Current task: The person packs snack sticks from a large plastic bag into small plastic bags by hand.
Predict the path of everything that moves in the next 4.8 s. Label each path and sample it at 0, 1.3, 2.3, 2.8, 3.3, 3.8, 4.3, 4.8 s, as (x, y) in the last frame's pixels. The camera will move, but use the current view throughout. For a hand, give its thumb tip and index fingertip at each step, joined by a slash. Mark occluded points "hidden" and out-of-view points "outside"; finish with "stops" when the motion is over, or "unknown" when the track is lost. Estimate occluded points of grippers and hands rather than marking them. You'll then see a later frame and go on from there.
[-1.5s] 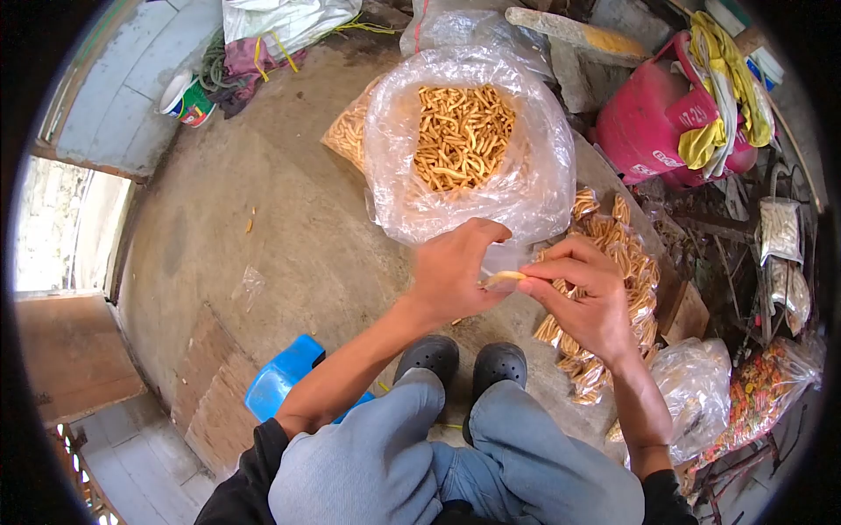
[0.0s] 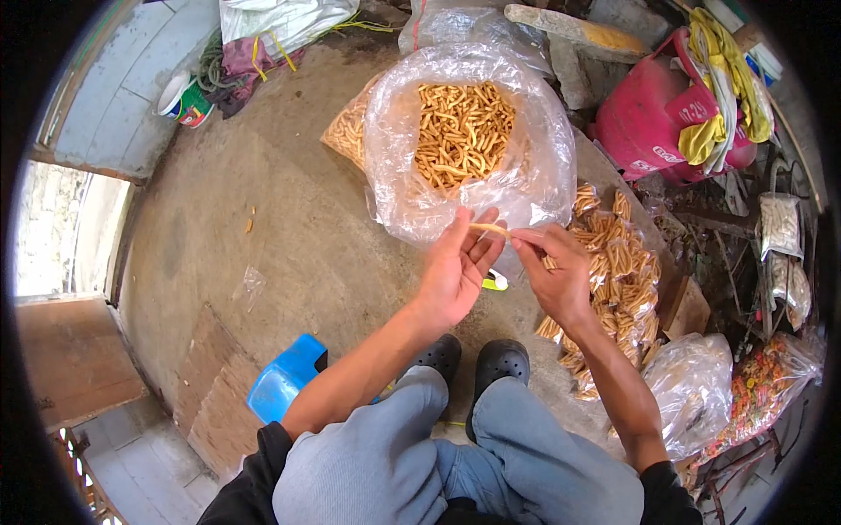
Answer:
small clear plastic bag: (497, 244) (473, 244) (470, 218) (494, 228) (509, 237) (501, 246) (473, 246) (470, 244)
curved snack stick: (489, 228) (465, 231) (455, 200) (457, 211) hidden hidden hidden hidden
golden snack stick: hidden hidden (527, 205) (494, 223) (479, 226) (477, 230) hidden hidden
left hand: (460, 211)/(479, 213) (443, 217)/(454, 219) (427, 189)/(439, 191) (463, 198)/(474, 198) (484, 209)/(489, 206) (466, 214)/(499, 220) (446, 215)/(457, 222) (441, 214)/(455, 219)
right hand: (519, 245)/(518, 230) (476, 174)/(480, 163) (557, 220)/(553, 206) (521, 237)/(522, 223) (505, 242)/(524, 193) (497, 258)/(493, 220) (500, 174)/(492, 158) (483, 166)/(485, 160)

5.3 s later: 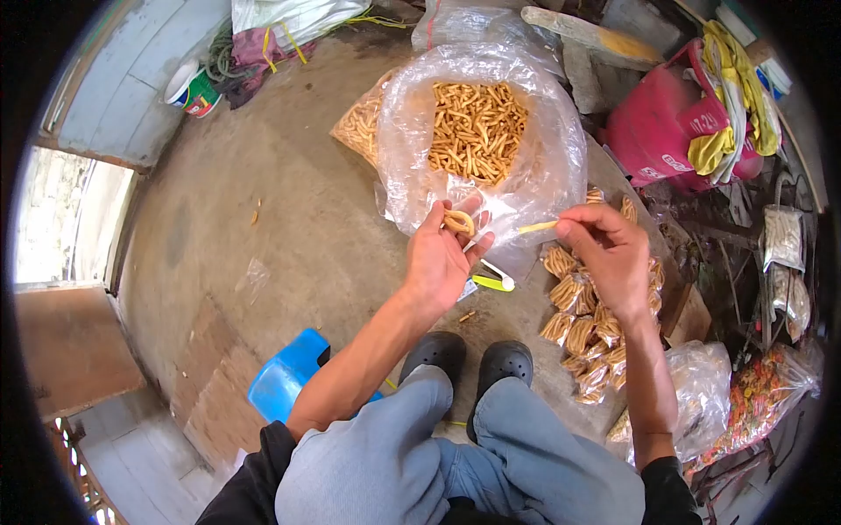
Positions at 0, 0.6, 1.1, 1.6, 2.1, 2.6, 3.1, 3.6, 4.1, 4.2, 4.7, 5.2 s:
small clear plastic bag: (481, 227) (485, 228) (483, 226) (498, 238) (505, 227) (492, 245) (482, 256) (485, 260) (487, 255) (490, 256) stops
thin curved snack stick: (537, 227) (514, 232) (537, 218) (493, 227) (487, 221) hidden hidden hidden hidden hidden hidden hidden
left hand: (437, 203)/(452, 206) (437, 206)/(453, 205) (431, 203)/(446, 202) (451, 211)/(485, 205) (464, 210)/(503, 208) (459, 207)/(467, 218) (458, 221)/(464, 222) (460, 228)/(465, 234) (458, 222)/(466, 230) (463, 223)/(470, 231) stops
right hand: (561, 228)/(562, 218) (538, 239)/(542, 229) (562, 229)/(570, 222) (519, 242)/(523, 224) (514, 245)/(511, 224) (522, 249)/(518, 239) (512, 167)/(504, 159) (478, 167)/(473, 157) (503, 145)/(501, 137) (501, 150)/(498, 137) (507, 146)/(509, 144) (513, 136)/(510, 125)

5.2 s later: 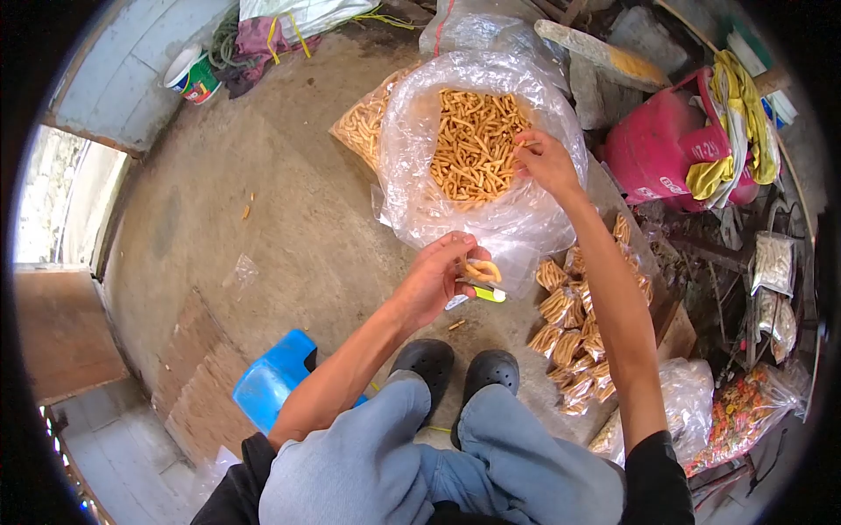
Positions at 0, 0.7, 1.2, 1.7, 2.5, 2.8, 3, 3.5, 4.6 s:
small clear plastic bag: (493, 272) (493, 270) (493, 270) (487, 243) (536, 253) (522, 255) (511, 254) (497, 269) (494, 262)
pair of snack sticks: hidden (499, 161) (498, 158) (580, 201) (542, 245) (512, 249) (504, 248) hidden hidden
right hand: (517, 149)/(514, 138) (515, 165)/(512, 159) (514, 167)/(512, 158) (612, 208)/(601, 188) (574, 253)/(571, 233) (566, 271)/(549, 252) (566, 264)/(550, 248) (489, 173)/(489, 170) (512, 156)/(510, 151)

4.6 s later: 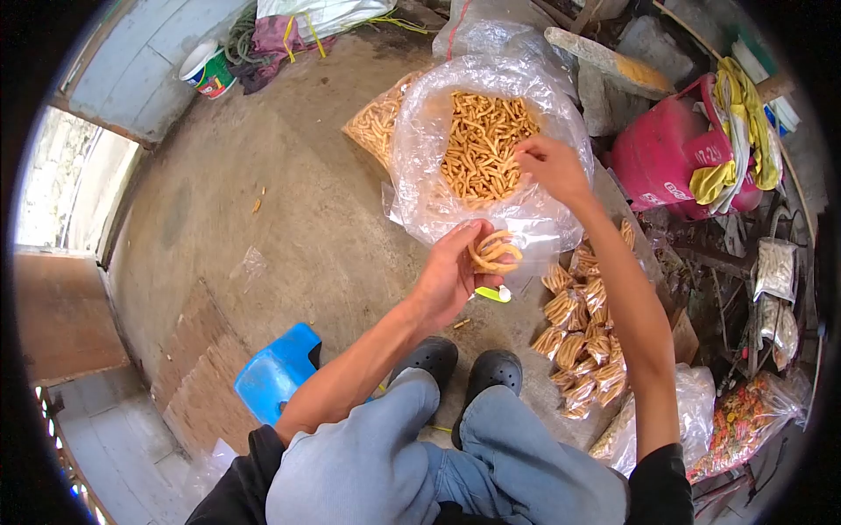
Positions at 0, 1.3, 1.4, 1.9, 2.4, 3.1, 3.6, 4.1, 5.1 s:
small clear plastic bag: (502, 255) (533, 244) (528, 246) (526, 247) (519, 243) (496, 261) stops
long golden snack sticks: hidden (551, 243) (537, 246) (533, 243) (516, 244) hidden hidden hidden hidden
left hand: (476, 223)/(492, 230) (489, 212)/(510, 221) (492, 212)/(512, 222) (514, 229)/(520, 228) (502, 223)/(505, 223) (475, 229)/(483, 238) stops
right hand: (521, 157)/(519, 152) (580, 251)/(577, 230) (564, 259)/(561, 237) (559, 252)/(556, 238) (565, 254)/(543, 241) (491, 148)/(489, 138) (484, 149)/(474, 139) (505, 152)/(503, 148) (501, 175)/(501, 166)

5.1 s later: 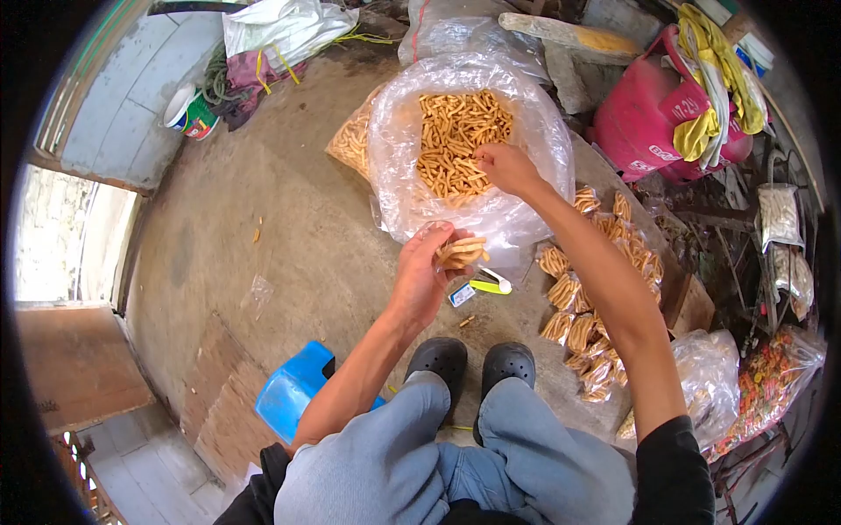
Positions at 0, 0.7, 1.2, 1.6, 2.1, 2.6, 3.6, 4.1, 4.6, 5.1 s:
small clear plastic bag: (470, 253) (470, 254) (472, 255) (472, 253) (460, 238) (482, 242) (471, 234) (472, 255) (465, 263) (464, 256)
pair of pale snack sticks: hidden (459, 158) (470, 171) (466, 177) (528, 172) (513, 220) (460, 230) hidden hidden hidden
left hand: (443, 223)/(457, 230) (442, 226)/(457, 233) (445, 226)/(459, 231) (445, 224)/(459, 231) (422, 211)/(443, 216) (438, 212)/(458, 216) (485, 245)/(462, 210) (446, 228)/(453, 229) (451, 240)/(454, 232) (443, 230)/(451, 229)
right hand: (479, 169)/(478, 161) (473, 159)/(473, 157) (480, 167)/(481, 165) (478, 178)/(477, 173) (550, 181)/(543, 159) (542, 225)/(540, 206) (510, 242)/(492, 226) (459, 162)/(449, 155) (443, 164)/(428, 155) (472, 156)/(474, 154)

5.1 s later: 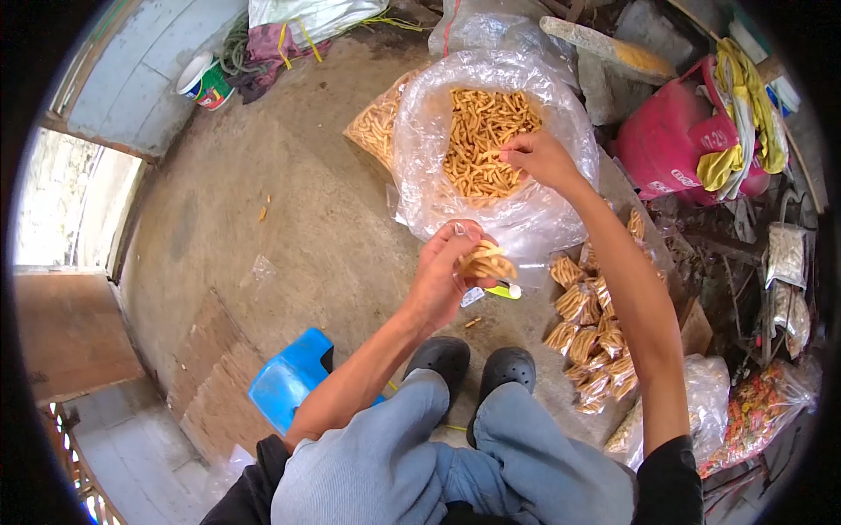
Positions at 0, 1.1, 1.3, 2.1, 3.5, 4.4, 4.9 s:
small clear plastic bag: (490, 261) (512, 252) (517, 257) (530, 246) (491, 262) (499, 254) (512, 255)
short yellow snack stick: (494, 154) (545, 231) (534, 251) (517, 234) hidden hidden hidden
golden snack stick: hidden hidden hidden hidden hidden (529, 244) (512, 243)
left hand: (472, 233)/(479, 232) (483, 222)/(504, 225) (493, 223)/(515, 228) (514, 247)/(512, 217) (465, 221)/(470, 222) (469, 208)/(480, 203) (524, 246)/(503, 206)
right hand: (501, 158)/(502, 155) (566, 246)/(562, 225) (561, 261)/(560, 240) (569, 251)/(572, 239) (493, 165)/(492, 161) (553, 252)/(554, 241) (539, 257)/(542, 243)

